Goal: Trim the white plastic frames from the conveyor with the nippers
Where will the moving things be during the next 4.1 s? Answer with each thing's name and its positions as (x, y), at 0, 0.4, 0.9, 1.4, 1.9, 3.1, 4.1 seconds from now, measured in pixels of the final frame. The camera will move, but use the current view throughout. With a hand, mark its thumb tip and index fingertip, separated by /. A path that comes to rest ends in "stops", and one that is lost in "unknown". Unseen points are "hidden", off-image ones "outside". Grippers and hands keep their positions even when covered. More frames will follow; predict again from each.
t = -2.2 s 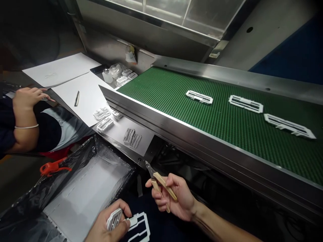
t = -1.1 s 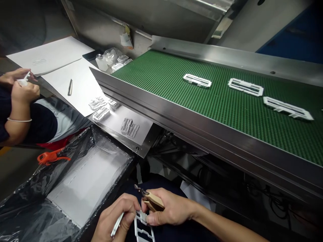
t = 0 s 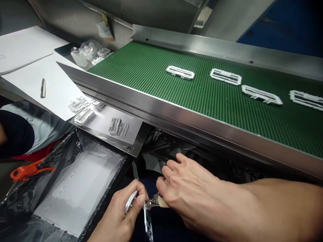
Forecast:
nippers with beige handles: (157, 201) (169, 174) (158, 184) (160, 188) (161, 187) (158, 193) (159, 187)
bunch of white plastic frames: (131, 201) (129, 199) (127, 205) (130, 209) stops
white plastic frame: (148, 222) (144, 212) (146, 213) (148, 218) (149, 217) (144, 191) (144, 187)
left hand: (147, 190)/(144, 206) (150, 206)/(144, 190) (137, 202)/(148, 186) (139, 211)/(153, 195) (140, 209)/(151, 192) (135, 178)/(143, 184) (134, 178)/(137, 178)
right hand: (172, 205)/(162, 188) (171, 177)/(177, 185) (170, 185)/(161, 176) (174, 184)/(169, 181) (174, 183)/(170, 181) (158, 203)/(157, 188) (153, 194)/(162, 192)

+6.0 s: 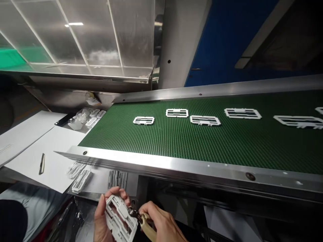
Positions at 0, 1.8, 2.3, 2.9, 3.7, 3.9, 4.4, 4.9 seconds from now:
nippers with beige handles: (142, 221) hidden (160, 219) outside outside outside outside outside
bunch of white plastic frames: (118, 222) hidden hidden outside outside outside outside outside
white plastic frame: (144, 120) (142, 123) (143, 174) outside outside outside outside outside
left hand: (108, 189)/(118, 188) (145, 119)/(144, 119) unknown

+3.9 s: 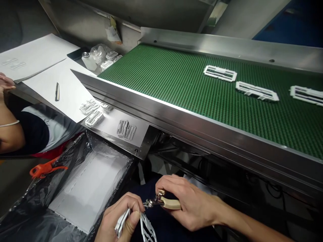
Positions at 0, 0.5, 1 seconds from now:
nippers with beige handles: (163, 202) (163, 211) (169, 213)
bunch of white plastic frames: (122, 222) (127, 221) (136, 216)
white plastic frame: (147, 228) (152, 234) (158, 234)
left hand: (140, 208)/(139, 220) (146, 206)/(144, 220) (156, 203)/(152, 217)
right hand: (170, 210)/(159, 201) (182, 214)/(170, 201) (189, 222)/(176, 198)

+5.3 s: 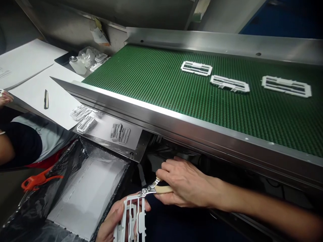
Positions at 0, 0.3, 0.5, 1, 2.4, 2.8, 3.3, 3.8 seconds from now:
bunch of white plastic frames: hidden (121, 226) (121, 225) (122, 226) (128, 222) (131, 217) (129, 205) (130, 202)
white plastic frame: hidden (133, 217) (133, 215) (136, 219) (137, 200) (139, 195) (142, 195) (133, 194)
right hand: (158, 199)/(167, 186) (155, 197)/(166, 187) (154, 189)/(168, 187) (154, 200)/(164, 190) (144, 215)/(155, 196) (143, 218)/(151, 200) (147, 207)/(148, 207) (137, 199)/(140, 205)

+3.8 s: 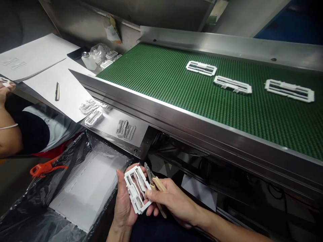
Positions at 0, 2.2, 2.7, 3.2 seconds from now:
nippers with beige handles: (156, 186) hidden (162, 165) (144, 181)
white plastic frame: (201, 69) (202, 56) (132, 170) (117, 192)
left hand: (122, 169)/(136, 166) (192, 56)/(187, 56) unknown

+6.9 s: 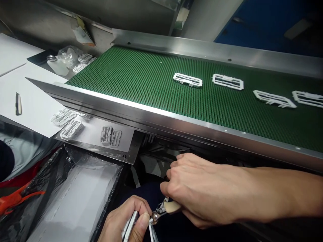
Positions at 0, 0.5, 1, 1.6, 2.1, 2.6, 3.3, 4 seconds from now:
nippers with beige handles: (164, 209) (170, 188) (164, 196) (166, 198) (166, 199) (168, 200) (166, 192) (153, 199)
white plastic frame: hidden hidden hidden (147, 221) (148, 222) (149, 224) (145, 208) (142, 197)
right hand: (184, 204)/(184, 203) (175, 192)/(181, 193) (178, 197)/(169, 191) (182, 197)/(175, 193) (182, 199)/(179, 195) (185, 199)/(184, 198) (177, 196)/(177, 193) (150, 209)/(152, 202)

